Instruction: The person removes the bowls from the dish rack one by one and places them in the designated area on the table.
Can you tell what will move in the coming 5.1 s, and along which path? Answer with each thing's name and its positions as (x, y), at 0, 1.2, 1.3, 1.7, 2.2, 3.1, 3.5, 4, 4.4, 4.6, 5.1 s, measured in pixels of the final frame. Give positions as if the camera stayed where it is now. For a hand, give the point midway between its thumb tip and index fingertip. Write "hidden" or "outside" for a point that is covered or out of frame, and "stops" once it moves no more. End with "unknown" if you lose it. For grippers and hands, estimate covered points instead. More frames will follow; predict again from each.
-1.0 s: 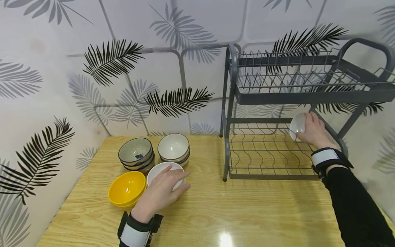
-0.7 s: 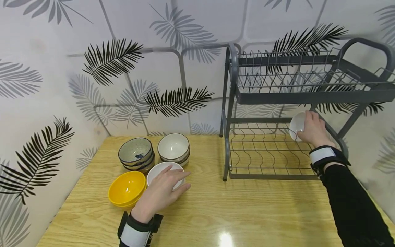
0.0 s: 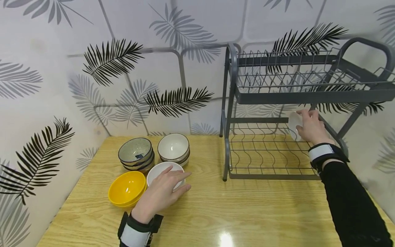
white bowl: (296, 126) (291, 125) (289, 125) (275, 143) (253, 165) (227, 189) (224, 189) (213, 183) (198, 174) (193, 171) (182, 169)
left hand: (193, 175) (192, 175) (192, 175) (194, 175) (207, 174) (232, 203) (229, 208) (218, 201) (206, 189) (202, 186) (194, 181)
right hand: (292, 119) (297, 111) (294, 113) (277, 124) (252, 143) (224, 164) (223, 164) (225, 160) stops

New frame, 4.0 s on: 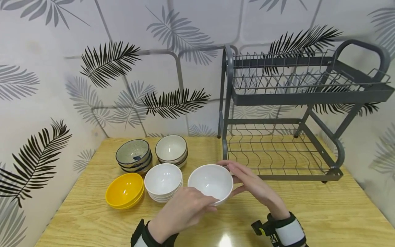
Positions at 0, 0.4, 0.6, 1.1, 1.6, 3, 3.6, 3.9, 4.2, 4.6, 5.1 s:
white bowl: (210, 184) (195, 175) (190, 172) (180, 170) (174, 168) (169, 168) (168, 168) (167, 169) (165, 171) (164, 173) (163, 177)
left hand: (215, 202) (204, 190) (200, 187) (192, 182) (189, 178) (185, 175) (184, 176) (183, 177) (182, 180) (178, 185) (178, 187)

